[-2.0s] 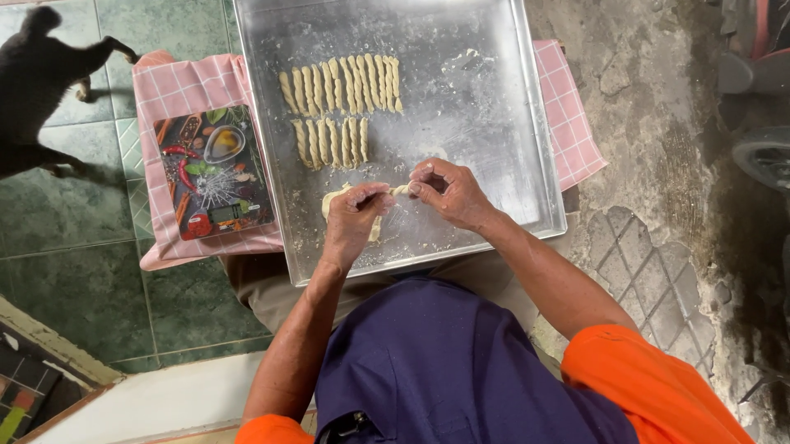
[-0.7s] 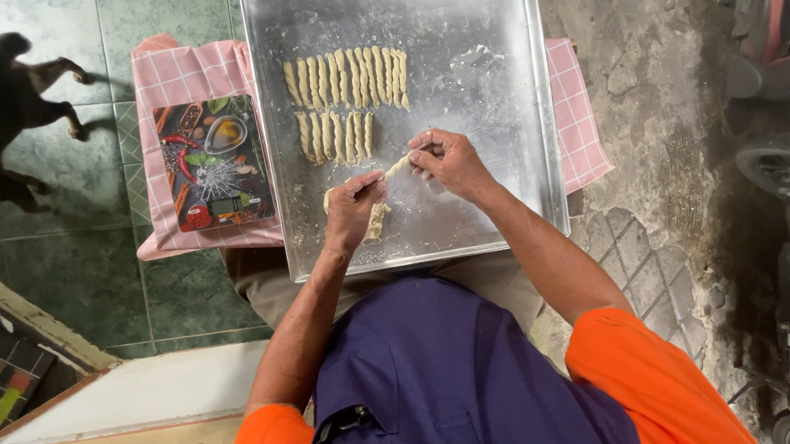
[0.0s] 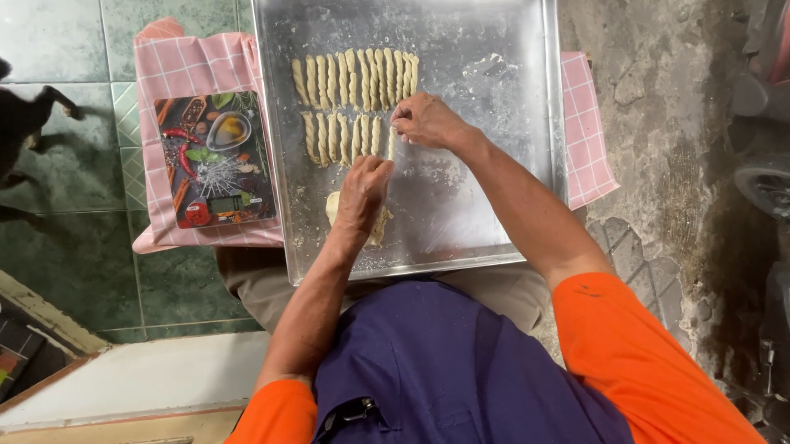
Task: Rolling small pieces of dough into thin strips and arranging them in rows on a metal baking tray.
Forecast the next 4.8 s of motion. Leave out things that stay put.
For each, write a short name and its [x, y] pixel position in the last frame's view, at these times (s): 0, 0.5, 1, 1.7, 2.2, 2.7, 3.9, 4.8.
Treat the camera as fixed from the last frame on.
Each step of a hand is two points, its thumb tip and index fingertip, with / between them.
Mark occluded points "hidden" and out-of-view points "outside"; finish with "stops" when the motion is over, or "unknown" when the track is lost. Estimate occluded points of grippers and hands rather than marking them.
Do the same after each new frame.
left hand: [386, 170]/[389, 176] [382, 168]/[384, 176] [400, 186]/[388, 175] [398, 195]/[387, 178] [400, 197]/[385, 173] [402, 202]/[384, 171] [392, 219]/[388, 221] [362, 235]/[363, 212]
right hand: [393, 125]/[394, 123] [383, 118]/[383, 116] [382, 115]/[385, 116] [397, 122]/[387, 115] [404, 145]/[390, 132] [400, 134]/[378, 116] [402, 183]/[395, 172] [374, 222]/[371, 215]

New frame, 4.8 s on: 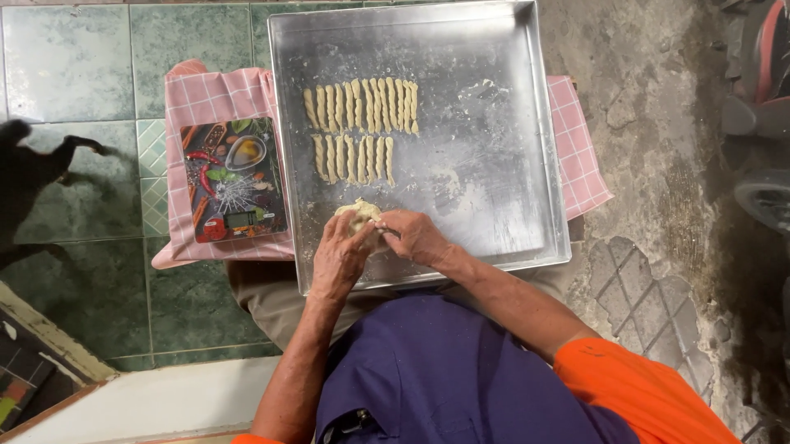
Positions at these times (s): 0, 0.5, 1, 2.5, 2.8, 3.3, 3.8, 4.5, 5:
small piece of dough: hidden hidden [414, 236] [280, 201] [259, 189] [256, 188] [392, 228] [313, 201] [257, 182]
left hand: [370, 248]/[371, 225] [373, 245]/[372, 224] [371, 244]/[373, 223] [284, 199]/[288, 204] [241, 179]/[236, 174] [255, 190]/[243, 164] [393, 232]/[395, 219] [269, 187]/[269, 180] [170, 196]/[172, 171]
right hand: [382, 235]/[378, 228] [385, 244]/[381, 229] [413, 244]/[409, 234] [429, 215]/[430, 216] [430, 210]/[424, 207] [426, 211]/[423, 207] [399, 222]/[394, 216] [413, 221]/[418, 220] [444, 199]/[441, 195]

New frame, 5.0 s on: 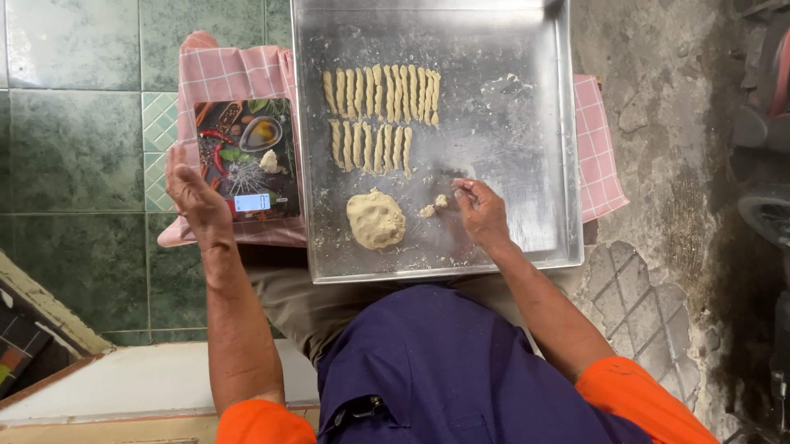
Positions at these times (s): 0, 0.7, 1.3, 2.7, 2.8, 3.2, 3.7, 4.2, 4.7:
small piece of dough: [269, 162] [269, 162] [269, 162] [251, 157] [244, 154] [244, 154] [244, 154] [244, 152] [315, 177]
left hand: [179, 170]/[180, 145] [173, 175]/[179, 151] [247, 159]/[232, 148] [245, 147]/[240, 141] [225, 145]/[214, 132] [157, 185]/[158, 151] [161, 172]/[164, 142] [242, 159]/[224, 142] [369, 199]/[371, 200]
right hand: [457, 191]/[454, 187] [458, 188]/[456, 185] [458, 188]/[455, 185] [435, 207]/[431, 209] [448, 201]/[444, 198] [462, 195]/[464, 184] [461, 195]/[463, 185] [460, 193]/[461, 183] [401, 215]/[401, 199]

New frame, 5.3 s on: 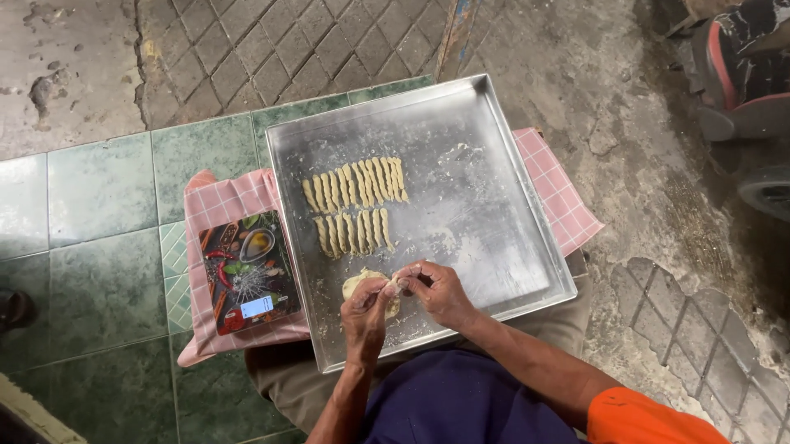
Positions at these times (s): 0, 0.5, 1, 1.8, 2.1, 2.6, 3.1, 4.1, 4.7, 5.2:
left hand: [392, 287]/[395, 288] [384, 286]/[392, 308] [396, 294]/[386, 271] [399, 294]/[400, 290] [393, 281]/[385, 283] [384, 284]/[392, 293] [392, 282]/[396, 286] [396, 286]/[391, 269] [406, 296]/[412, 292] [400, 285]/[407, 278]
right hand: [401, 279]/[398, 279] [396, 299]/[393, 275] [400, 285]/[400, 283] [405, 283]/[405, 245] [411, 229]/[409, 238] [399, 292]/[388, 277] [404, 307]/[407, 285] [406, 280]/[404, 283] [405, 287]/[410, 279] [411, 282]/[407, 277]

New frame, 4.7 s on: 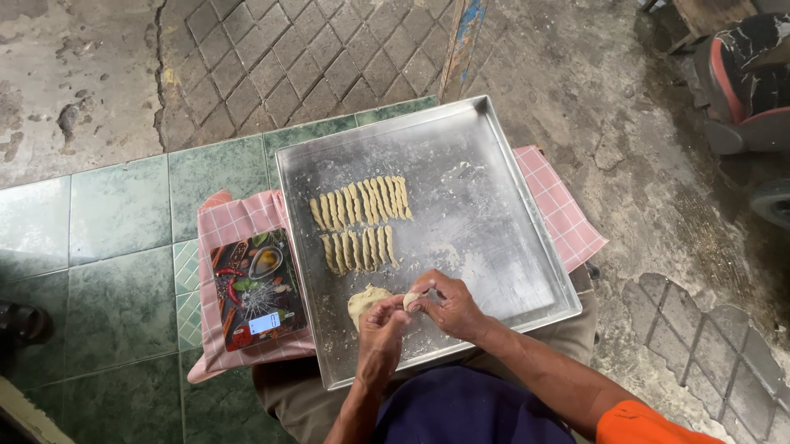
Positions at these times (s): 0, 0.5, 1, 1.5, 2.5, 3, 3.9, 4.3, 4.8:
left hand: [410, 312]/[416, 308] [404, 301]/[411, 293] [408, 305]/[414, 316] [398, 299]/[411, 304] [409, 303]/[415, 293] [408, 300]/[418, 314] [410, 298]/[420, 295] [410, 304]/[417, 304] [405, 299]/[415, 304]

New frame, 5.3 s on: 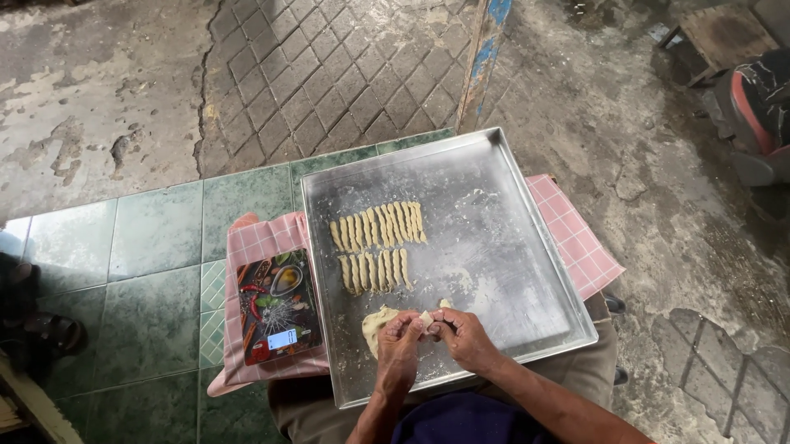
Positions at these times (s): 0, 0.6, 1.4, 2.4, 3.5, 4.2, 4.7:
left hand: [421, 318]/[428, 322] [422, 316]/[433, 330] [422, 327]/[422, 306] [414, 327]/[425, 340] [420, 326]/[424, 339] [414, 321]/[430, 325] [421, 322]/[414, 319]
right hand: [428, 323]/[422, 326] [433, 309]/[422, 306] [425, 315]/[433, 312] [423, 322]/[428, 317] [424, 314]/[427, 319] [426, 323]/[420, 317] [420, 329]/[416, 317]

